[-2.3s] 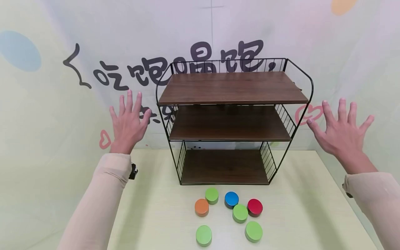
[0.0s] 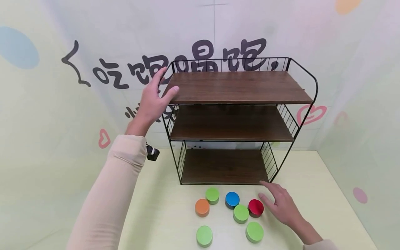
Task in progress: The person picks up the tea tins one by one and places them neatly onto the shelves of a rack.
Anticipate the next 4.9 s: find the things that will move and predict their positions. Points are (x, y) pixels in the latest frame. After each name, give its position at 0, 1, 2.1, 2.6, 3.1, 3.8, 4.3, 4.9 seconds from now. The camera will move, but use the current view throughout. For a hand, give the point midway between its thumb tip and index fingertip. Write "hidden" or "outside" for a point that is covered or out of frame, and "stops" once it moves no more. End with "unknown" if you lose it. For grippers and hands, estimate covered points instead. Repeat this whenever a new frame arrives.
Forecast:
red tea tin: (256, 208) (256, 208) (255, 207) (256, 207) (259, 202) (260, 189) (261, 176) (268, 155)
left hand: (168, 76) (172, 86) stops
right hand: (254, 188) (247, 206) (249, 208) (250, 207) (253, 203) (254, 190) (256, 177) (262, 156)

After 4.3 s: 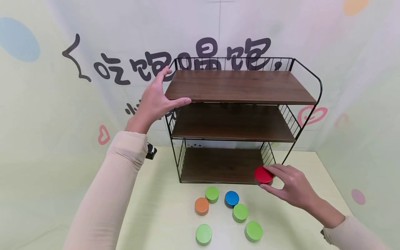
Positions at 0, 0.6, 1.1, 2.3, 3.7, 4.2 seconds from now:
red tea tin: (264, 176) (272, 155) (283, 137) (301, 92) (306, 90) (306, 90)
right hand: (257, 177) (265, 156) (277, 139) (296, 92) (302, 85) (303, 85)

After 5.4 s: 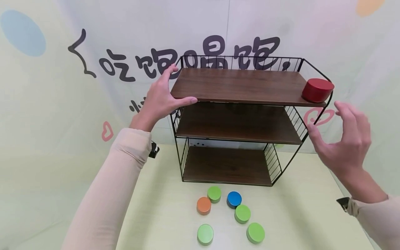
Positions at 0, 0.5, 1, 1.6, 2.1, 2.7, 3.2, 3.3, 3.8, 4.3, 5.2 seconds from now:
green tea tin: (256, 233) (256, 233) (256, 233) (256, 233) (256, 233) (258, 231) (258, 231) (257, 231) (258, 228) (260, 217) (269, 190)
right hand: (318, 113) (285, 154) (264, 183) (249, 213) (248, 227) (247, 231) (247, 231) (247, 231) (248, 229) (251, 217) (261, 190)

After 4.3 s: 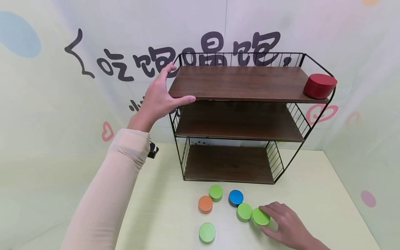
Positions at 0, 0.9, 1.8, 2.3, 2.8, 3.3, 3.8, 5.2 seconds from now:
green tea tin: (261, 217) (270, 190) (278, 154) (285, 133) (292, 112) (299, 91) (298, 86) (296, 87)
right hand: (253, 216) (262, 189) (270, 154) (277, 134) (286, 112) (293, 90) (293, 84) (302, 88)

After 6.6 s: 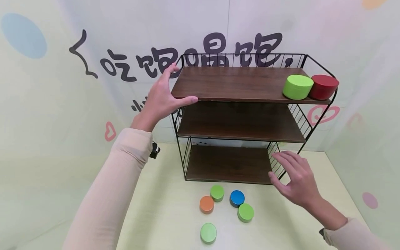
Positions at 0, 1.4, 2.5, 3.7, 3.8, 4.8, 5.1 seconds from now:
green tea tin: (246, 212) (246, 212) (245, 212) (245, 212) (245, 212) (252, 189) (253, 180)
right hand: (265, 164) (241, 210) (238, 211) (237, 212) (238, 212) (244, 190) (245, 181)

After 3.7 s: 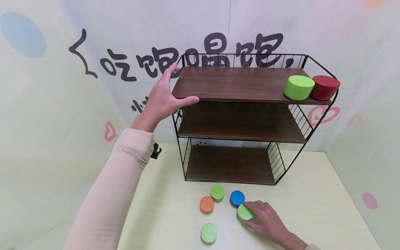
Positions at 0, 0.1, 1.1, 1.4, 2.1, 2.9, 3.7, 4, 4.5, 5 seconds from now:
green tea tin: (245, 212) (245, 212) (253, 190) (254, 180) (259, 163) (265, 122) (275, 88) (276, 84) (274, 87) (273, 87)
right hand: (238, 212) (238, 212) (244, 190) (245, 181) (251, 163) (257, 123) (270, 87) stops

